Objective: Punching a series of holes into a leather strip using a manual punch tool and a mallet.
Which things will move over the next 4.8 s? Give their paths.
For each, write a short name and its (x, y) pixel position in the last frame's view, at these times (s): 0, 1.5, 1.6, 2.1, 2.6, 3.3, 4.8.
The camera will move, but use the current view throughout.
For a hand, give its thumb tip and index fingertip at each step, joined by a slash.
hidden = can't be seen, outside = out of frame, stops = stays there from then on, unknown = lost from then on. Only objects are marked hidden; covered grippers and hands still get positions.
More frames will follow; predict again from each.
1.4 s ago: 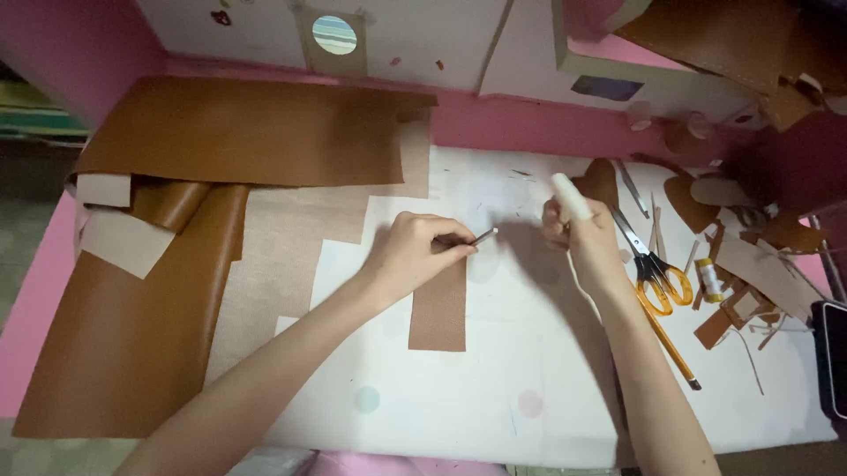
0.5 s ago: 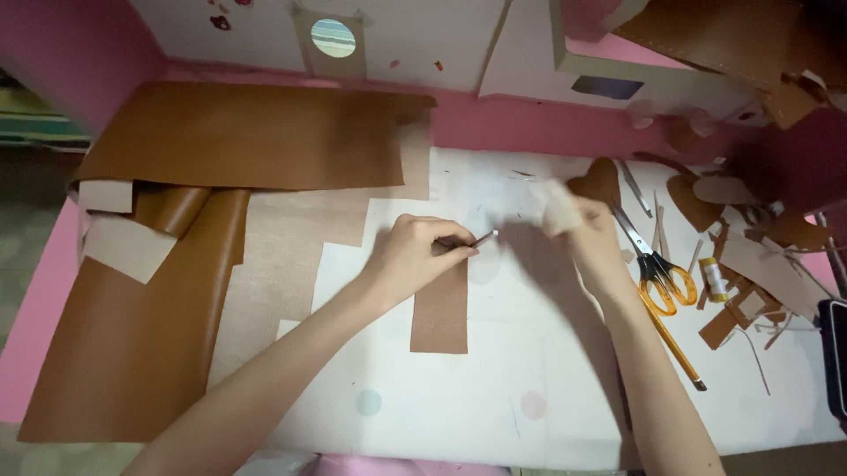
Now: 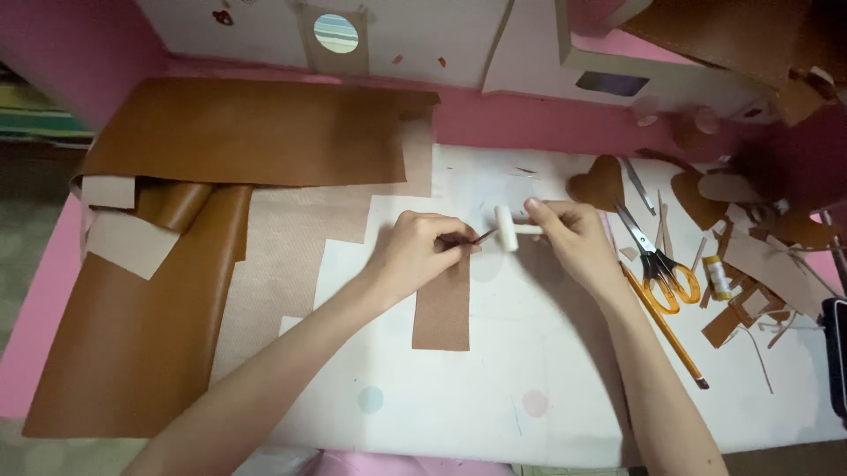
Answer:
small white mallet: (515, 229) (513, 229) (568, 205) (507, 202) (524, 168) (528, 167) (516, 227)
left hand: (467, 247)/(477, 241) (467, 251)/(474, 246) (464, 252)/(471, 248) (472, 250)/(477, 242) (467, 272)/(479, 225) (467, 273)/(479, 229) (467, 254)/(474, 247)
right hand: (528, 205)/(530, 237) (513, 198)/(517, 239) (556, 218)/(544, 227) (489, 246)/(485, 232) (517, 213)/(502, 222) (521, 213)/(507, 221) (546, 196)/(539, 218)

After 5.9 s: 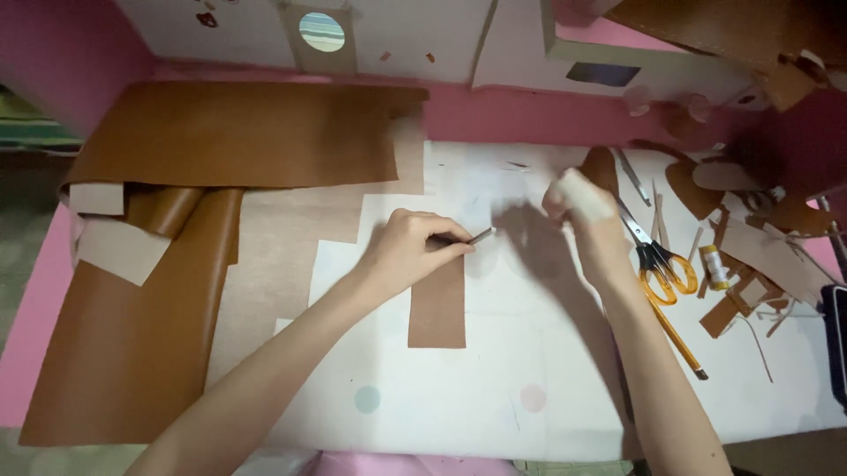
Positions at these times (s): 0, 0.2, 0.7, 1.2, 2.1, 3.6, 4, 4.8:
small white mallet: (584, 197) (577, 198) (564, 160) (532, 174) (519, 161) (488, 179) (469, 213) (568, 192)
left hand: (464, 249)/(470, 243) (463, 248)/(469, 242) (463, 248)/(469, 242) (462, 250)/(472, 243) (455, 283)/(453, 250) (458, 274)/(455, 245) (469, 249)/(465, 240) (471, 252)/(467, 247)
right hand: (557, 186)/(549, 212) (563, 175)/(554, 213) (619, 168)/(554, 201) (501, 228)/(511, 227) (519, 197)/(506, 216) (500, 212)/(495, 220) (467, 246)/(474, 231) (561, 186)/(554, 213)

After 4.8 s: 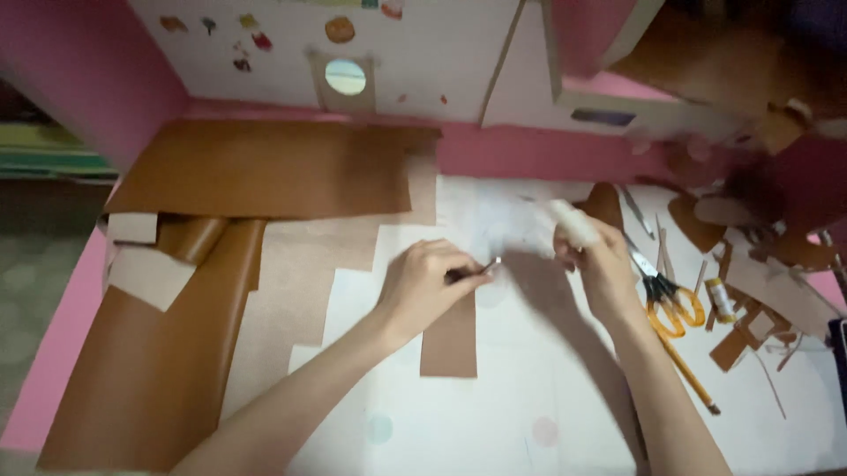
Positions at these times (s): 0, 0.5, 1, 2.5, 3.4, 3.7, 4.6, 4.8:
small white mallet: (574, 225) (580, 230) (524, 254) (515, 261) (511, 252) (550, 235) (516, 192) (518, 194)
left hand: (483, 281)/(479, 277) (481, 282)/(479, 276) (477, 280)/(479, 274) (477, 281)/(480, 274) (478, 281)/(479, 274) (479, 280)/(478, 274) (475, 304)/(477, 262) (474, 305)/(478, 263)
right hand: (568, 219)/(562, 245) (566, 226)/(560, 244) (543, 229)/(539, 242) (523, 226)/(534, 269) (531, 227)/(539, 261) (543, 221)/(545, 257) (521, 232)/(502, 250) (522, 231)/(505, 250)

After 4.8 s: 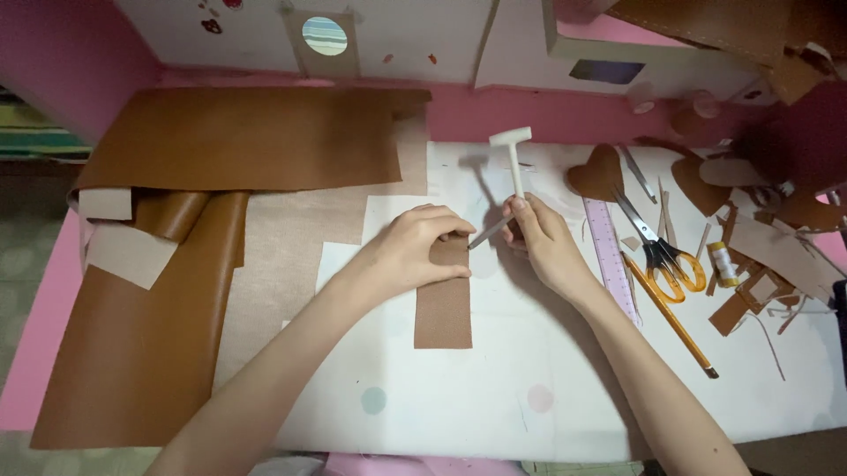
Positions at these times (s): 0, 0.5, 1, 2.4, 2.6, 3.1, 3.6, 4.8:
small white mallet: (513, 159) (516, 158) (489, 180) (520, 225) (559, 214) (527, 222) (518, 226) (519, 230)
left hand: (468, 276)/(471, 233) (468, 275)/(470, 234) (471, 270)/(473, 236) (465, 255)/(470, 249) stops
right hand: (517, 198)/(500, 219) (520, 199)/(501, 221) (505, 212)/(497, 222) (551, 194)/(538, 214) (557, 194)/(549, 220) (555, 191)/(543, 218) (528, 186)/(527, 229) (537, 193)/(530, 225)

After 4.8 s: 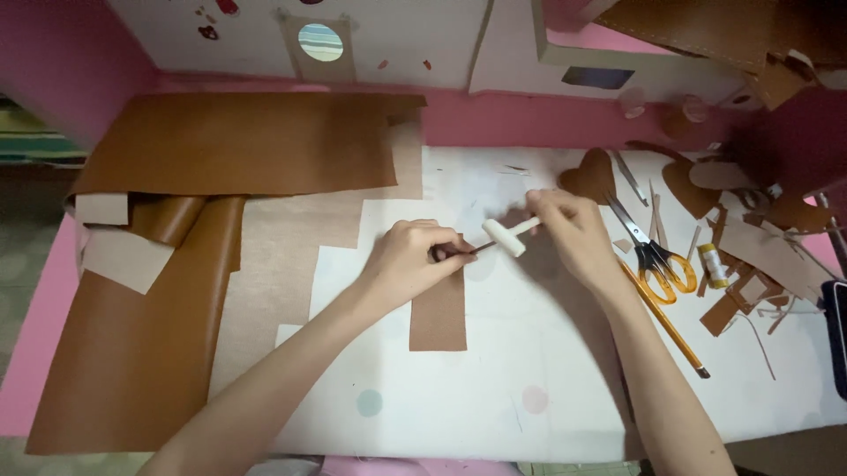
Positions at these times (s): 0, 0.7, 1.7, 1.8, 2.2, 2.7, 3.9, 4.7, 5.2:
small white mallet: (513, 233) (522, 234) (554, 214) (519, 229) (517, 231) (525, 224) (553, 161) stops
left hand: (461, 257)/(465, 251) (462, 257)/(466, 252) (460, 256)/(466, 251) (460, 258)/(466, 252) (460, 258)/(465, 252) (461, 256)/(465, 250) (459, 275)/(463, 243) stops
right hand: (530, 196)/(523, 228) (524, 197)/(522, 227) (554, 188)/(548, 222) (533, 190)/(534, 234) (533, 192)/(533, 231) (539, 182)/(521, 217) (488, 222)/(523, 219) stops

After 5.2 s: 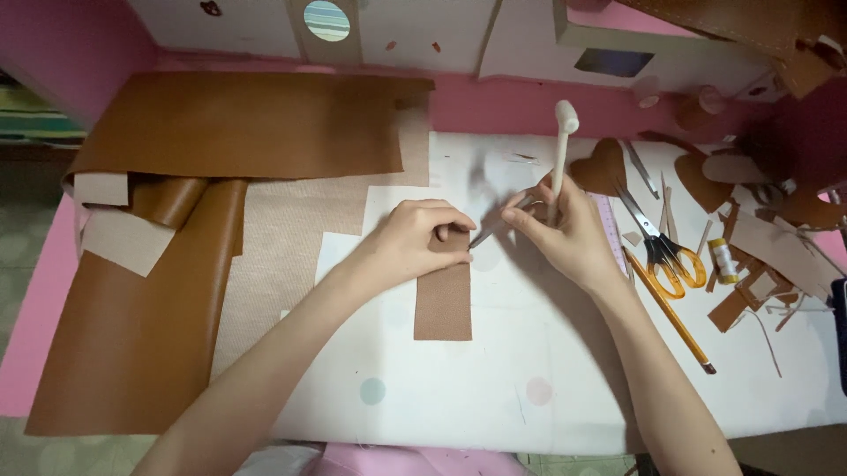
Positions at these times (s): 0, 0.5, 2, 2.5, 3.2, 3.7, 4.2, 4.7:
small white mallet: (562, 143) (529, 199) (544, 196) (524, 212) (514, 217) (515, 226) (515, 216) (541, 217)
right hand: (500, 214)/(538, 208) (477, 242)/(510, 223) (552, 185)/(543, 209) (542, 197)/(533, 205) (527, 187)/(519, 206) (530, 191)/(519, 214) (553, 184)/(535, 224) (546, 183)/(543, 216)

